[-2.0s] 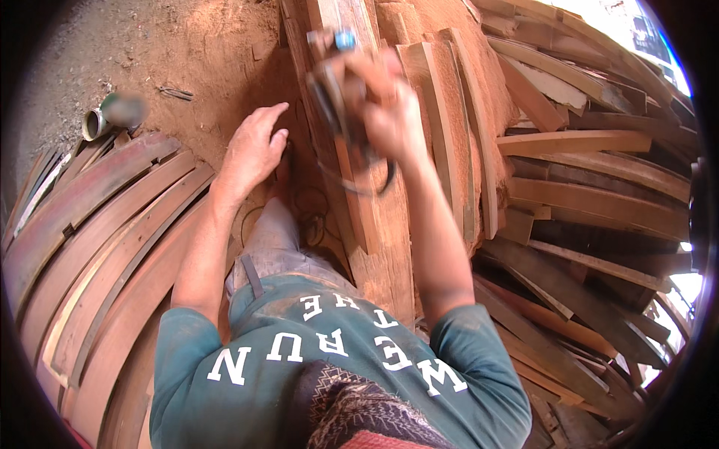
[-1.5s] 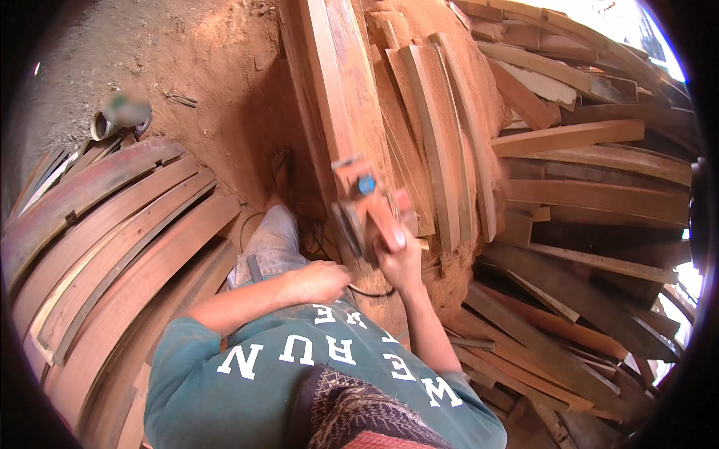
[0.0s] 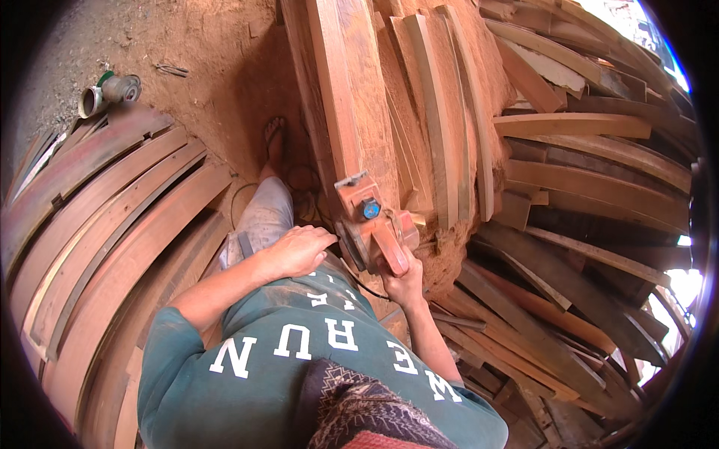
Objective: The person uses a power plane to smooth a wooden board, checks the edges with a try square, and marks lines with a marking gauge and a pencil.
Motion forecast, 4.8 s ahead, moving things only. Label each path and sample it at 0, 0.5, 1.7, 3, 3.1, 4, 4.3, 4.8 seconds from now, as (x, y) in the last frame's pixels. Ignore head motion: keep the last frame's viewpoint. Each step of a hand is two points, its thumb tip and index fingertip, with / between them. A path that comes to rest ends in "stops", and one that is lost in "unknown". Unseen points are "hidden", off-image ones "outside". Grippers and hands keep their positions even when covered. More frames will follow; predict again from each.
orange power plane with blue knob: (374, 230) (343, 52) (335, 9) (362, 174) (367, 206) (401, 245) (396, 246) (405, 242)
long wooden board: (337, 95) (337, 95) (337, 95) (337, 95) (337, 95) (349, 3) outside (346, 59)
left hand: (321, 255)/(332, 241) (306, 198)/(318, 172) (273, 43)/(267, 9) (300, 220)/(299, 196) (304, 218)/(303, 194) (424, 260)/(329, 83) (446, 254)/(340, 59) (387, 233)/(334, 146)
right hand: (377, 260)/(383, 247) (351, 20)/(342, 11) (350, 19)/(351, 12) (373, 201)/(369, 186) (376, 233)/(374, 219) (400, 265)/(405, 256) (396, 266)/(400, 256) (403, 261)/(408, 251)

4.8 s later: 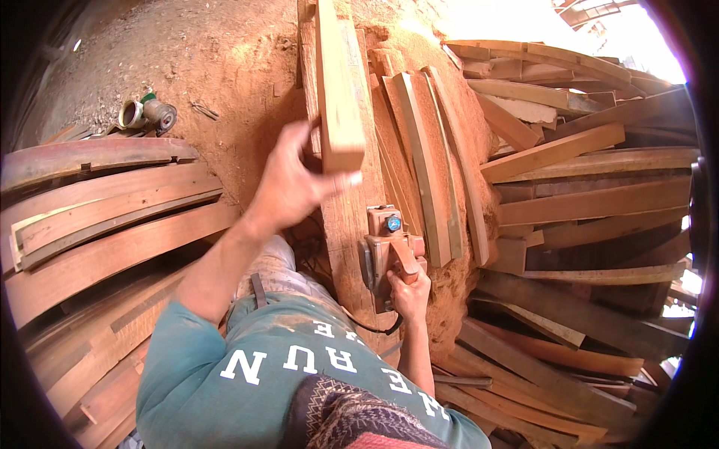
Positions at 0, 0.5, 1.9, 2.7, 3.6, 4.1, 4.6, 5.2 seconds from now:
orange power plane with blue knob: (391, 255) (376, 222) (340, 130) (392, 273) (390, 260) (389, 250) (356, 234) (348, 168)
long wooden board: (337, 84) (331, 110) (325, 69) (339, 96) (333, 47) (329, 125) (319, 112) (319, 112)
left hand: (356, 181)/(321, 124) (325, 227)/(321, 188) (289, 214)/(286, 196) (361, 215)/(332, 155) (355, 110)/(319, 65) (342, 226)/(326, 183) (341, 209)/(345, 193) (342, 149)/(335, 133)
right hand: (390, 273)/(395, 266) (373, 244)/(380, 237) (349, 145)/(346, 134) (387, 293)/(394, 286) (386, 283)/(392, 272) (383, 274)/(392, 265) (349, 257)/(353, 249) (345, 188)/(348, 180)

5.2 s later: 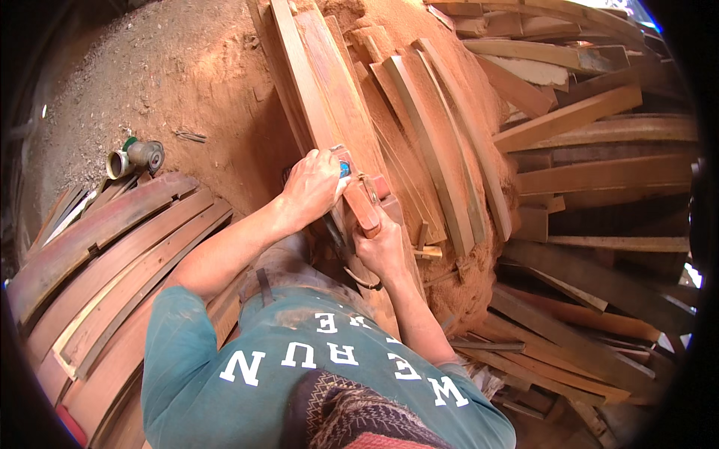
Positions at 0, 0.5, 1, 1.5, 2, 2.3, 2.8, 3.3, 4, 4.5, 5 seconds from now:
orange power plane with blue knob: (356, 202) (326, 112) (301, 48) (284, 6) outside (315, 42) (453, 262) (434, 292) (403, 295) stops
long wooden board: (311, 101) (311, 101) (311, 101) (311, 101) (311, 101) (311, 101) (309, 126) (319, 159) (362, 199) (348, 191) (337, 184)
left hand: (345, 182)/(333, 164) (309, 96)/(311, 71) (246, 193)/(243, 182) (239, 189)/(237, 185) (240, 197)/(237, 190) (263, 167)/(254, 158) (334, 178)/(299, 151) (309, 237)/(299, 236) (346, 230)/(388, 229) (320, 215)/(371, 229) (311, 212)/(362, 227)
right hand: (358, 226)/(359, 215) (326, 134)/(332, 128) (308, 59)/(311, 52) (289, 10)/(293, 7) outside (326, 58)/(325, 46) (451, 278)/(457, 267) (433, 306)/(439, 293) (409, 307)/(410, 297) stops

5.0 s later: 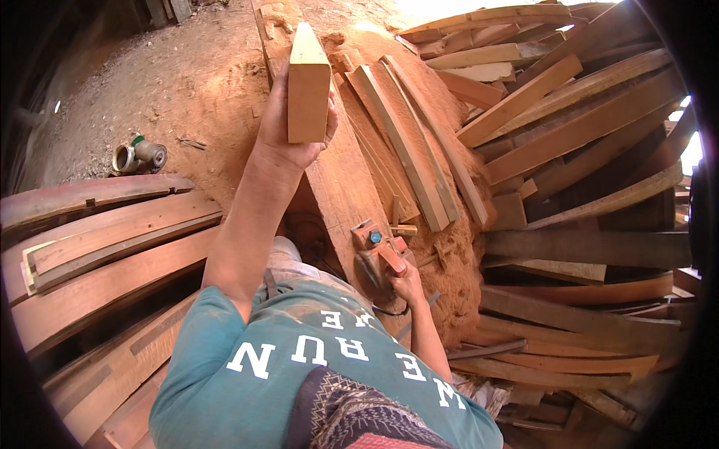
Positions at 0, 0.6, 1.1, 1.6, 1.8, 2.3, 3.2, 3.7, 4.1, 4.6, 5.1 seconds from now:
orange power plane with blue knob: (380, 258) (382, 260) (379, 260) (379, 260) (378, 260) (379, 258) (349, 188) (329, 146) (305, 83) (284, 24) (283, 25)
long wooden board: (308, 79) (307, 89) (291, 63) (294, 41) (294, 46) (311, 102) (292, 54) stops
left hand: (290, 67)/(318, 71) (283, 92)/(316, 95) (277, 64)/(309, 71) (291, 31)/(312, 34) (293, 32)/(314, 36) (344, 139)/(309, 124) (330, 173)/(348, 167) (319, 136)/(325, 119) (270, 111)/(261, 96) (257, 184)/(249, 179) (269, 188)/(263, 183)
right hand: (388, 273)/(388, 264) (388, 277)/(387, 266) (386, 274)/(386, 259) (384, 276)/(384, 264) (386, 278)/(385, 265) (385, 277)/(387, 266) (354, 209)/(357, 203) (332, 162)/(337, 157) (311, 90)/(316, 89) (285, 18)/(286, 16) (281, 11)/(282, 17)

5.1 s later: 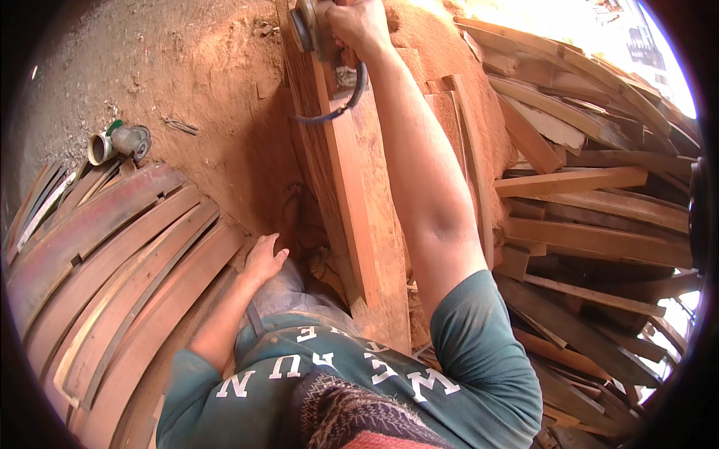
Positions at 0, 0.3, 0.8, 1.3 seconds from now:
orange power plane with blue knob: (326, 25) (341, 79) (359, 185) (376, 283)
left hand: (285, 251)/(276, 234) (300, 260)/(290, 240) (316, 282)/(307, 261) (323, 285)/(319, 261)
right hand: outside/(325, 6) (349, 71)/(348, 72) (364, 192)/(365, 179) (378, 302)/(380, 293)

